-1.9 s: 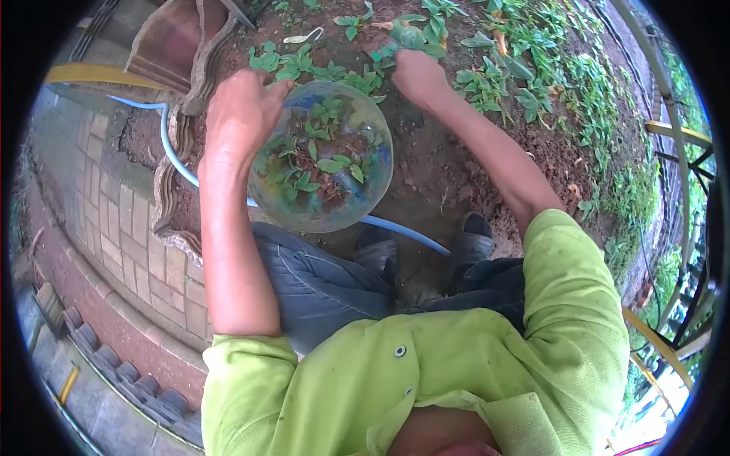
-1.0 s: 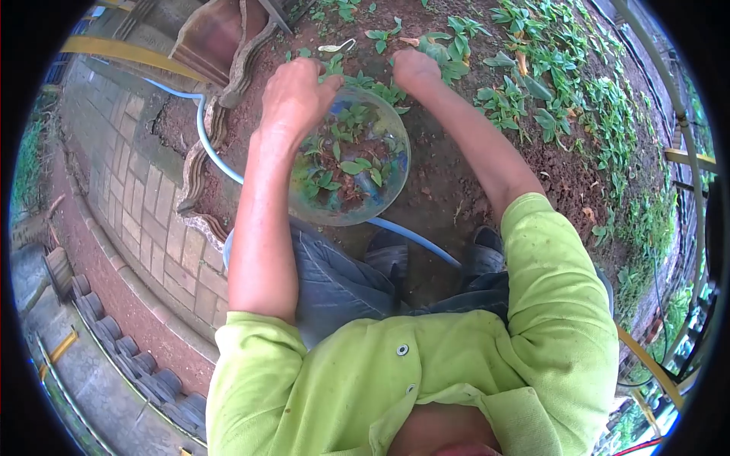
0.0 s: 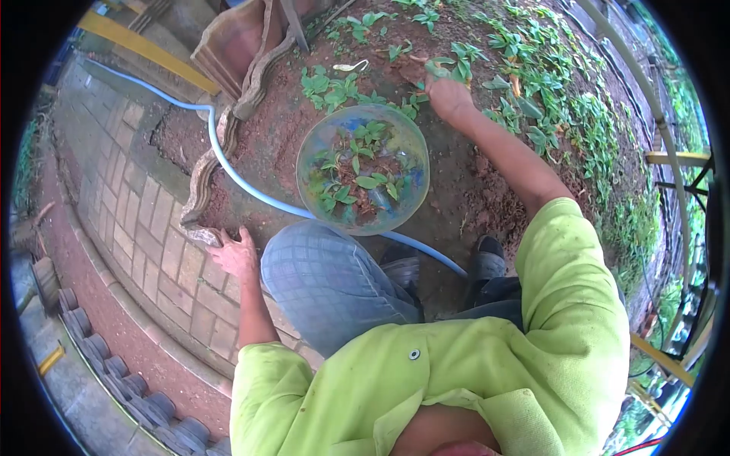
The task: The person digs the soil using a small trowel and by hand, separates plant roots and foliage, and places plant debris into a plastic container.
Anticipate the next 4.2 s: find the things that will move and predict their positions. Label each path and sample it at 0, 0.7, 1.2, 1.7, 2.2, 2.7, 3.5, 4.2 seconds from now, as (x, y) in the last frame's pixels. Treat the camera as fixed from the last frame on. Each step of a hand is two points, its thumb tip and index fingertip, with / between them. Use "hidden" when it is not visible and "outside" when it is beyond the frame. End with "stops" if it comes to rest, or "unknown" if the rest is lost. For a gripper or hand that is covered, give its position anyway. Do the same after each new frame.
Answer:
small green trowel: (423, 82) (417, 79) (373, 36) (512, 116) (559, 223) (575, 230) stops
small rooted plant with one long leaf: hidden hidden hidden (488, 130) (488, 130) (485, 214) (513, 183) (520, 168)
dry orange leaf: hidden hidden hidden hidden (523, 222) hidden hidden (543, 196)
left hand: (241, 229)/(220, 229) (246, 237)/(231, 238) (245, 236)/(233, 238) (243, 238)/(230, 242) (514, 176)/(507, 160) (490, 216)/(485, 203) (535, 180)/(534, 172) (533, 169)/(534, 165)
right hand: (437, 91)/(436, 92) (432, 95)/(423, 75) (379, 62)/(391, 53) (497, 140)/(495, 135) (548, 224)/(552, 217) (510, 222)/(514, 196) (558, 189)/(555, 172) (558, 195)/(558, 180)

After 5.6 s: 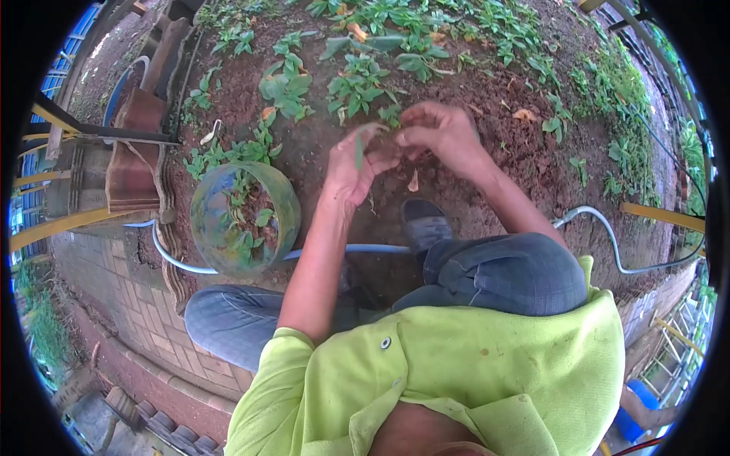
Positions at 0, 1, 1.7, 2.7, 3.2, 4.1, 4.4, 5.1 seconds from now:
small rooted plant with one long leaf: (380, 129) (366, 127) (387, 131) (381, 128) (372, 132) (385, 143) stops
left hand: (370, 134)/(380, 126) (378, 146)/(375, 119) (408, 153)/(401, 126) (389, 143)/(390, 136) (380, 136)/(380, 116) (394, 137)/(392, 124) (394, 135)/(392, 124) (390, 140)/(393, 138)
right hand: (402, 135)/(401, 123) (439, 109)/(433, 106) (415, 135)/(412, 128) (415, 135)/(411, 124) (403, 127)/(402, 107) (421, 133)/(420, 122) (420, 135)/(418, 123) (413, 139)/(412, 131)

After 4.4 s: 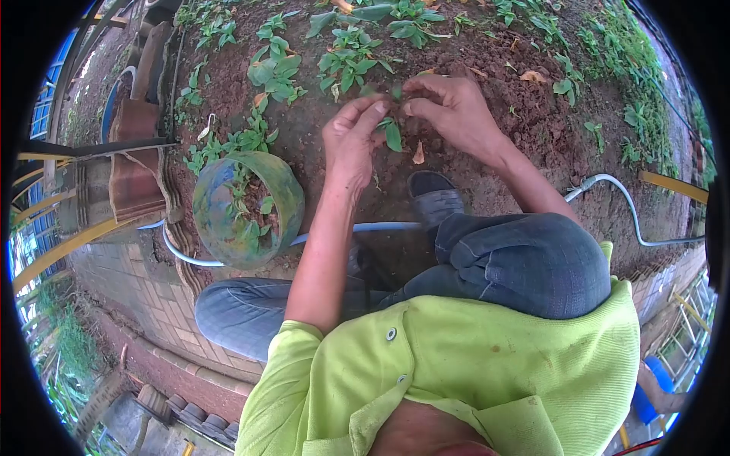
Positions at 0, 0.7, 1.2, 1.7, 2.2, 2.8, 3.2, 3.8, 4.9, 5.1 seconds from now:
small green trowel: hidden hidden hidden hidden hidden (472, 105) (462, 90) (448, 100) (360, 97) (372, 115)
small rooted plant with one long leaf: (390, 116) (380, 119) (387, 123) (384, 102) (219, 184) (242, 179) hidden hidden hidden hidden
left hand: (384, 108)/(382, 96) (381, 114)/(385, 112) (377, 114)/(379, 109) (397, 124)/(390, 103) (218, 178)/(211, 173) (264, 175)/(258, 172) (228, 159)/(226, 162) (237, 166)/(237, 168) (241, 171)/(245, 154) (237, 174)/(241, 157)
right hand: (413, 106)/(410, 92) (404, 111)/(403, 102) (414, 106)/(401, 96) (410, 105)/(401, 92) (430, 112)/(445, 110) (475, 128)/(482, 119) (469, 112)/(469, 110) (452, 107)/(451, 102) (387, 113)/(386, 109) (391, 126)/(391, 124)

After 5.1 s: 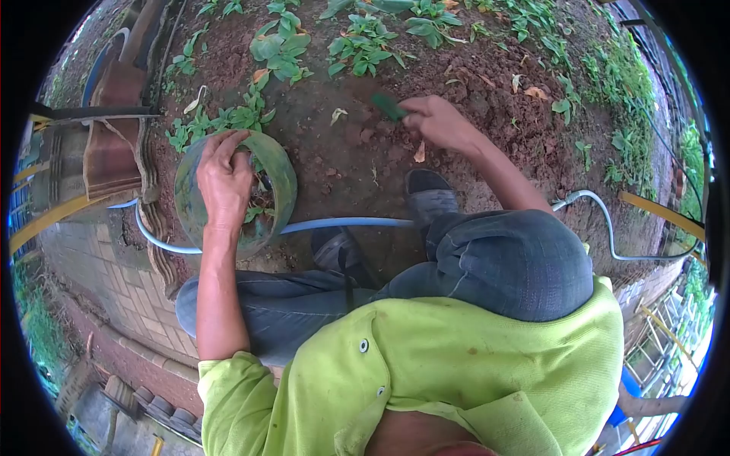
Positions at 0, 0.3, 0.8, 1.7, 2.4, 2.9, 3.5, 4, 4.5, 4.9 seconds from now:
small green trowel: (388, 107) (418, 106) (416, 91) (380, 92) (401, 90) (400, 87) (393, 82) (411, 87) (369, 109) (364, 103)
left hand: (237, 152)/(244, 133) (243, 147)/(251, 132) (246, 145)/(250, 131) (247, 147)/(252, 132) (243, 150)/(251, 130) (252, 139)/(255, 122) (256, 144)/(259, 129) (253, 142)/(255, 127) (249, 147)/(254, 133) (245, 154)/(248, 138)
right hand: (407, 121)/(405, 120) (429, 113)/(425, 120) (428, 100)/(424, 107) (398, 115)/(399, 110) (413, 106)/(413, 107) (420, 116)/(420, 101) (411, 97)/(415, 100) (424, 103)/(426, 106) (378, 126)/(386, 135) (379, 120)/(387, 130)

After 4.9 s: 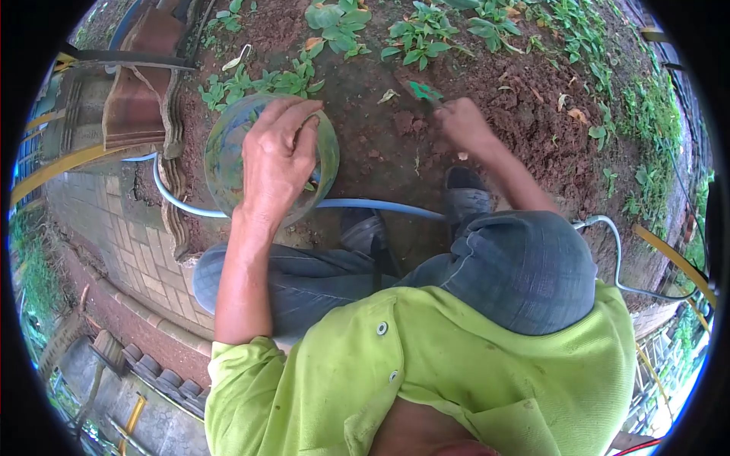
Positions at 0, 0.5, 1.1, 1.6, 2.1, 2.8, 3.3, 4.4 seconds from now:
small green trowel: (425, 92) (405, 93) (419, 92) (435, 84) (496, 123) stops
small green sprig: hidden hidden hidden hidden hidden (418, 69) (415, 81) (451, 79)
left hand: (310, 121)/(316, 105) (318, 121)/(324, 104) (314, 120)/(319, 100) (318, 113)/(323, 93) (317, 116)/(320, 95) (306, 92)/(309, 80) (304, 93)/(309, 81) (436, 86)/(438, 79)
right hand: (437, 113)/(441, 123) (405, 110)/(409, 123) (426, 107)/(432, 116) (449, 97)/(453, 113) (500, 139)/(510, 136) (414, 49)/(414, 41) (420, 71)/(410, 66) (451, 102)/(448, 89)

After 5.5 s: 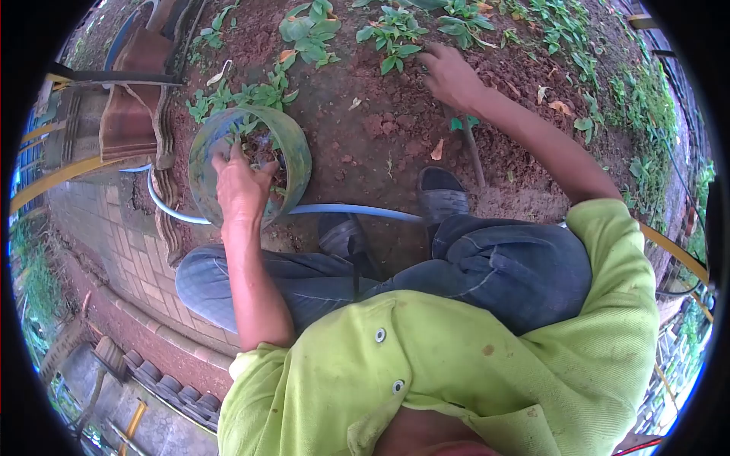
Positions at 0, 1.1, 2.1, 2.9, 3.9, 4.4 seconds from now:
leafy plant with soil-covered roots: (394, 41) (367, 56) (338, 74) (327, 80) (337, 72) (335, 76)
left hand: (265, 166)/(239, 150) (352, 106)/(350, 77) (348, 90)/(350, 78) (318, 82)/(328, 70) (318, 81)/(326, 75) (332, 84)/(342, 75)
right hand: (429, 75)/(424, 61) (373, 62)/(370, 66) (363, 71)/(363, 63) (360, 87)/(352, 72) (377, 76)/(369, 72) (370, 91)/(365, 78)

